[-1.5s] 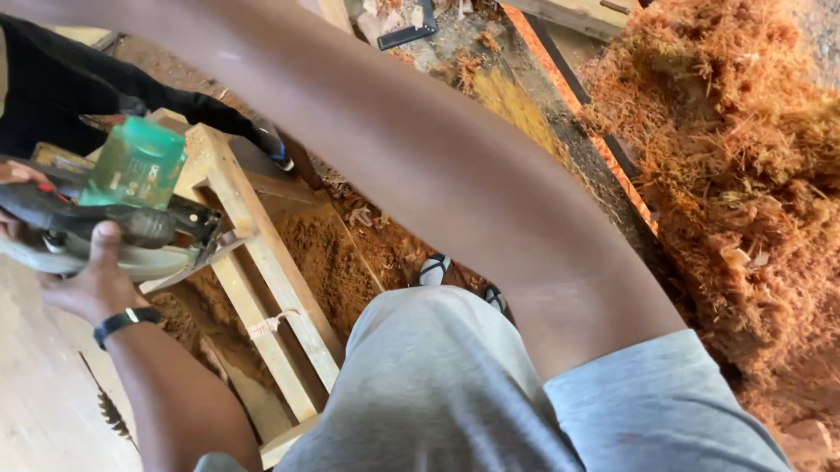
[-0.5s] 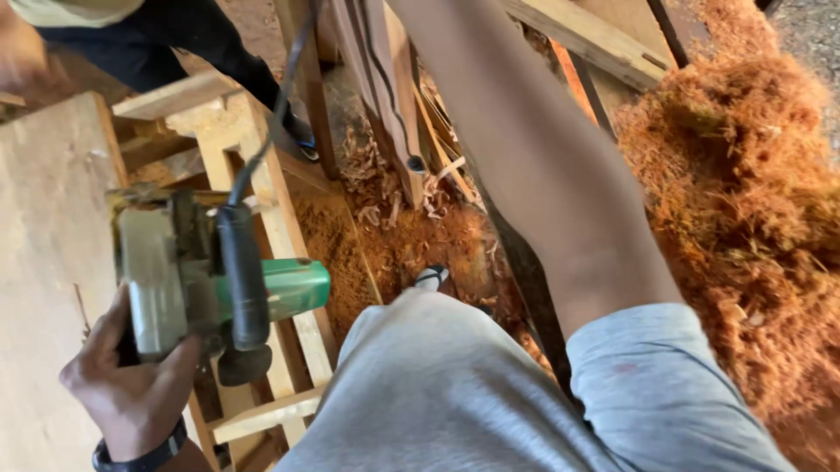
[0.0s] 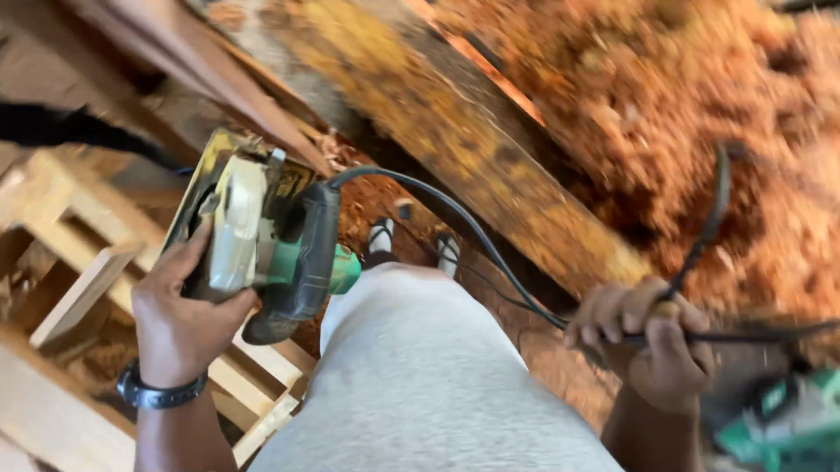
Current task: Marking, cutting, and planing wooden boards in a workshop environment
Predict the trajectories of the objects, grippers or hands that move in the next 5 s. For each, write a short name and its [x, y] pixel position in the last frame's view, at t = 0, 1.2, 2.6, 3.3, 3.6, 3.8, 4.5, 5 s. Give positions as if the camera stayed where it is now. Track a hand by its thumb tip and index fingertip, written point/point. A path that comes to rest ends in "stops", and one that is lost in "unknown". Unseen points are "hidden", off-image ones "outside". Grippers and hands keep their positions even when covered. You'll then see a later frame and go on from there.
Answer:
green circular saw: [262, 239] [548, 125] [583, 139] [583, 139] hidden hidden hidden hidden
black power cord with plug: [404, 210] outside outside outside outside outside outside outside
left hand: [246, 287]/[207, 220] [560, 83]/[588, 103] outside outside outside outside outside outside
right hand: [648, 315]/[629, 334] outside outside outside outside outside outside outside

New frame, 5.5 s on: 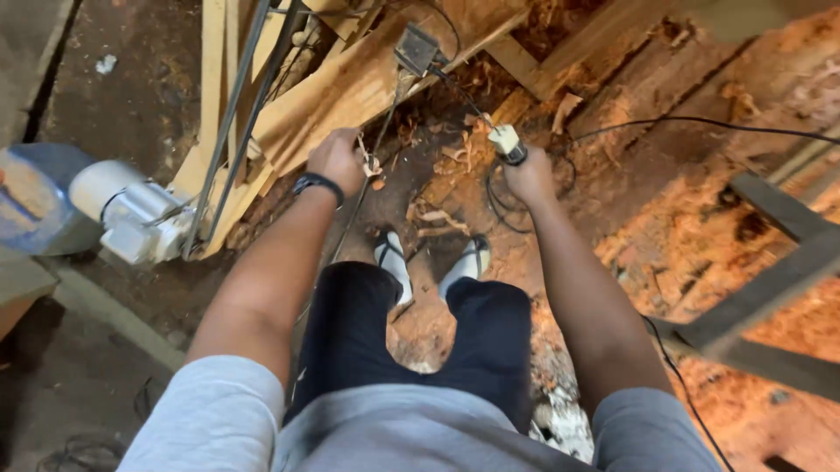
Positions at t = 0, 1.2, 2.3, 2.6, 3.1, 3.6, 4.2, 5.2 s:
black power cord with plug: [508, 144] [447, 67] [437, 63] stops
left hand: [362, 146]/[359, 131] [396, 76]/[414, 35] [394, 81]/[416, 39] [398, 81]/[417, 38] [410, 83]/[412, 41] [405, 254]/[406, 239] [420, 336]/[413, 323] outside
right hand: [503, 156]/[506, 157] [448, 84]/[449, 84] [450, 63]/[451, 82] [448, 59]/[448, 75] [452, 57]/[453, 75] [500, 206]/[500, 201] [603, 349]/[581, 367] unknown

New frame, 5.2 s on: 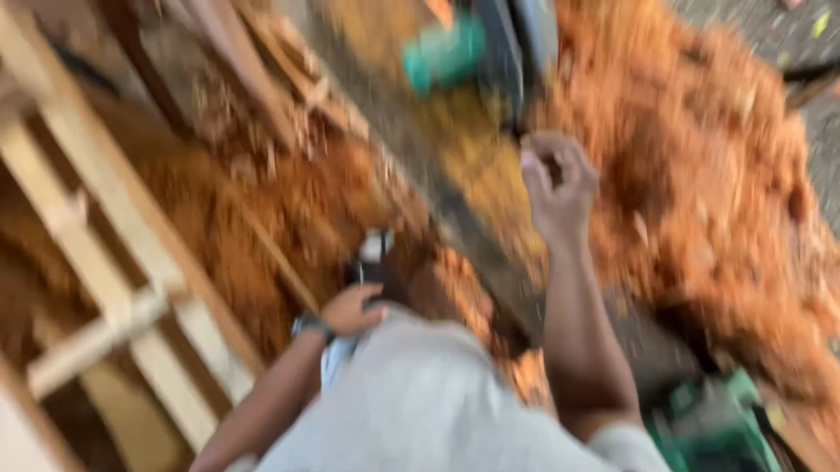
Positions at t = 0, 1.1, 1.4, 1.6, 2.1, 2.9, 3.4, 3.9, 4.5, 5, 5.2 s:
green circular saw: [488, 52] [709, 197] [684, 299] [669, 317] [680, 245] [601, 113] stops
wide yellow-brown stained plank: [466, 157] [466, 157] [466, 157] [466, 157] [466, 157] [466, 157] [466, 157] [423, 156] [410, 81] [415, 152] [413, 134]
narrow pale wooden strip with a slot: hidden outside outside outside outside outside [385, 25] [342, 211] [354, 102] [439, 51] [439, 51]
left hand: [383, 318]/[383, 295] [282, 180]/[276, 178] [297, 180]/[289, 177] [327, 151]/[326, 145] outside outside [364, 56]/[385, 55] [298, 7]/outside outside outside outside
right hand: [521, 171]/[526, 159] [651, 189]/[663, 209] [650, 299]/[644, 313] [631, 323]/[636, 330] [617, 283]/[648, 285] [407, 101]/[425, 106] [337, 154]/[391, 148] [263, 250]/[285, 284] [330, 104]/[337, 129] [417, 175]/[413, 189] [474, 225]/[441, 225]

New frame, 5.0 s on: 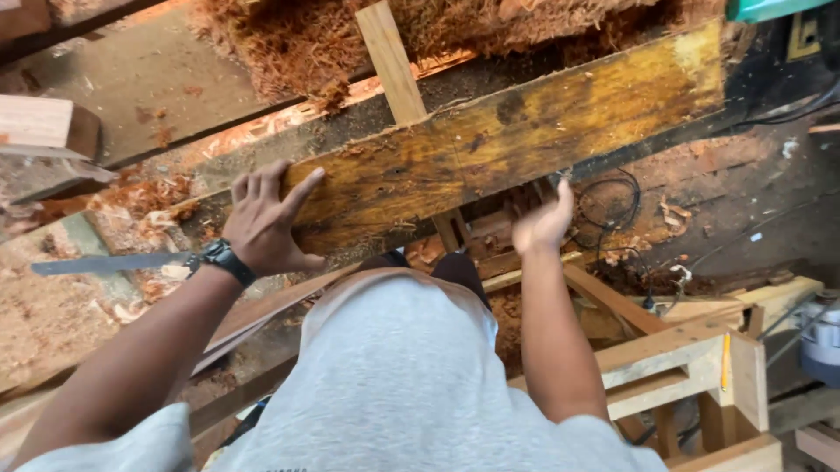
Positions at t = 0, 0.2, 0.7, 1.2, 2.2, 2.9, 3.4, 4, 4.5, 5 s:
green circular saw: [794, 20] [794, 20] outside outside [368, 313] [366, 272] [361, 262] [354, 258] [350, 248] [353, 234]
wide yellow-brown stained plank: [459, 155] [458, 154] [453, 164] [435, 166] [421, 157] [402, 170] [399, 172] [397, 172] [392, 173] [390, 175]
left hand: [317, 266]/[318, 171] [318, 266]/[318, 173] [327, 266]/[322, 174] [317, 286]/[294, 181] [318, 262]/[292, 169] stops
right hand: [551, 182]/[537, 183] [644, 144]/[608, 173] [825, 14]/outside outside [482, 338]/[491, 335] [464, 333]/[476, 334] [459, 327]/[469, 328] [457, 322]/[467, 323] [454, 315]/[465, 315] [456, 306]/[466, 306]

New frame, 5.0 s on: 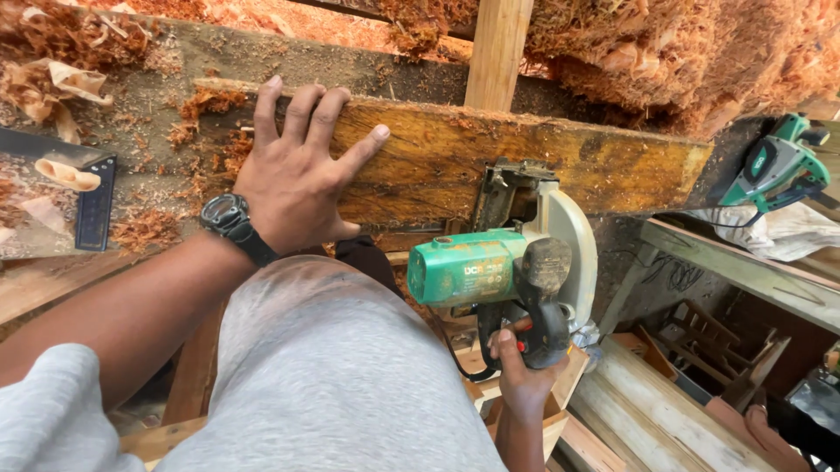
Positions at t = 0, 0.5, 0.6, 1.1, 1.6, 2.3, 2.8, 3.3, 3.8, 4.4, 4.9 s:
green circular saw: [514, 262] [519, 254] [520, 252] [522, 242] [526, 231] [530, 217] [535, 200] [538, 184] [540, 167] [568, 88] [610, 25]
wide yellow-brown stained plank: [449, 163] [449, 162] [449, 163] [446, 164] [444, 163] [443, 164] [442, 156] [434, 147] [423, 151] [440, 156] [460, 160]
right hand: [507, 329]/[514, 330] [509, 321]/[515, 319] [510, 319]/[515, 318] [513, 309]/[520, 311] [517, 301]/[530, 296] [519, 290]/[531, 285] [524, 273]/[541, 265] [530, 260]/[548, 252] [535, 239]/[551, 231] [556, 161]/[575, 161] [588, 86]/[624, 91]

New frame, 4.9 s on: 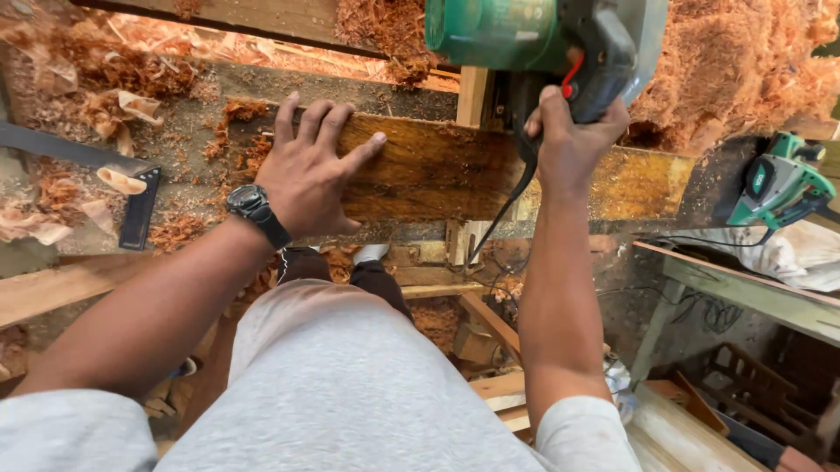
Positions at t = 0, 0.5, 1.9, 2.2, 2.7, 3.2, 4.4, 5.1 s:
green circular saw: [558, 42] [660, 147] [671, 204] [705, 223] [675, 210] [664, 208] [551, 291] [496, 282]
wide yellow-brown stained plank: [449, 170] [476, 188] [476, 188] [476, 188] [476, 188] [476, 188] [460, 168] [436, 170]
left hand: [356, 234]/[382, 135] [398, 229]/[395, 116] [650, 283]/[778, 229] [671, 288]/[782, 229] [657, 275]/[770, 237] [651, 274]/[775, 234] [261, 142]/[195, 119] [260, 147]/[199, 118]
right hand: [547, 92]/[580, 95] [612, 204]/[648, 180] [619, 248]/[681, 252] [680, 261]/[694, 250] [613, 265]/[710, 254] [609, 243]/[699, 248] [560, 344]/[546, 332] [500, 341]/[494, 352]

